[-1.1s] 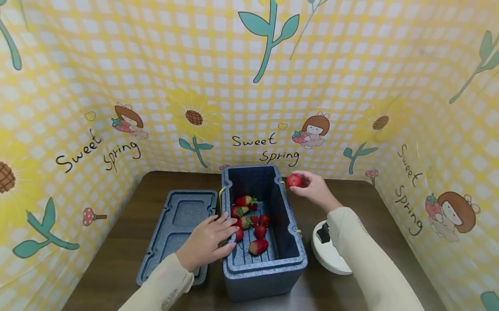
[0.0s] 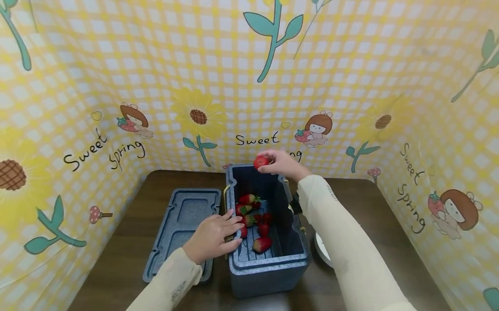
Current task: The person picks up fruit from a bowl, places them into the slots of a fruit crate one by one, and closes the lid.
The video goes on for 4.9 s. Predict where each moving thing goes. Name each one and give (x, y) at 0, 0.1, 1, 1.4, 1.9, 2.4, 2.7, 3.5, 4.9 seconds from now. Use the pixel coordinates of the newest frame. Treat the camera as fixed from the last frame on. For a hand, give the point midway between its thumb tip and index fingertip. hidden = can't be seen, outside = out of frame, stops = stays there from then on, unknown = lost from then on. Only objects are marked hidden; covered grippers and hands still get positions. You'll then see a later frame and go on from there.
large red strawberry: (261, 162) (257, 168) (245, 186) (245, 193) (247, 197) hidden hidden (260, 216) (260, 216)
right hand: (249, 163) (246, 166) (233, 186) (233, 192) (237, 197) (241, 201) (239, 198) (274, 180) (334, 234)

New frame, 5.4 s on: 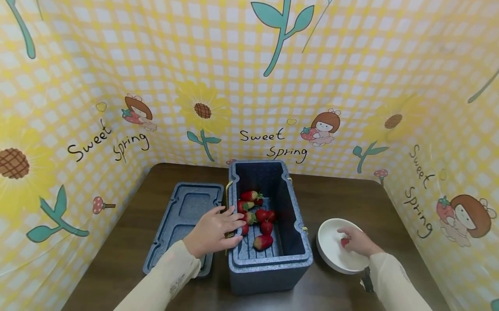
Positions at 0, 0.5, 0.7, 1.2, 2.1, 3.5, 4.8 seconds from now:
small red strawberry: (345, 242) (338, 247) (333, 246) (328, 240) (332, 186) (309, 169) (257, 177)
right hand: (331, 239) (327, 244) (320, 247) (315, 243) (320, 187) (297, 169) (248, 179)

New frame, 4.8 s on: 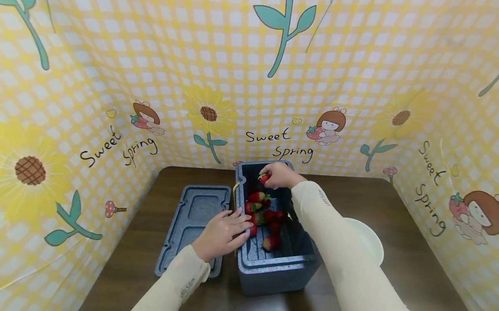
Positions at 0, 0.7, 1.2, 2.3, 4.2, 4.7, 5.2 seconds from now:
small red strawberry: (264, 178) (262, 192) (263, 196) (267, 204) (267, 204) (267, 204) hidden
blue-gray foam crate lid: (196, 228) (196, 228) (196, 228) (194, 234) (185, 225) (165, 188) (186, 174)
left hand: (244, 227) (243, 227) (243, 228) (168, 212) unknown
right hand: (255, 180) (254, 193) (254, 193) (189, 196) (196, 234) (181, 198) (220, 173)

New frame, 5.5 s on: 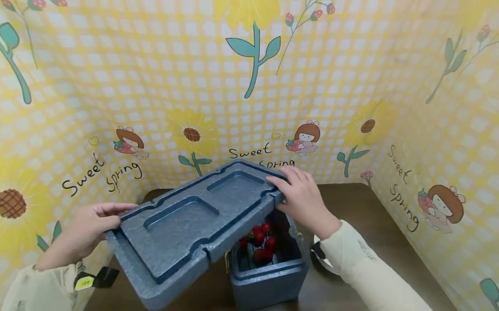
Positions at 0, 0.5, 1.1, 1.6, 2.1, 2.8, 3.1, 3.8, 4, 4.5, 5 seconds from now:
blue-gray foam crate lid: (199, 220) (226, 178) (256, 182) (259, 211) (260, 216) (259, 215) (259, 213) (261, 216) stops
left hand: (124, 212) (155, 173) (211, 211) (220, 218) (220, 224) (250, 238) (249, 240) (240, 200) stops
right hand: (263, 189) (292, 221) (289, 236) (292, 224) (289, 228) (264, 236) (265, 239) (263, 200) (256, 199) (255, 200) (254, 194)

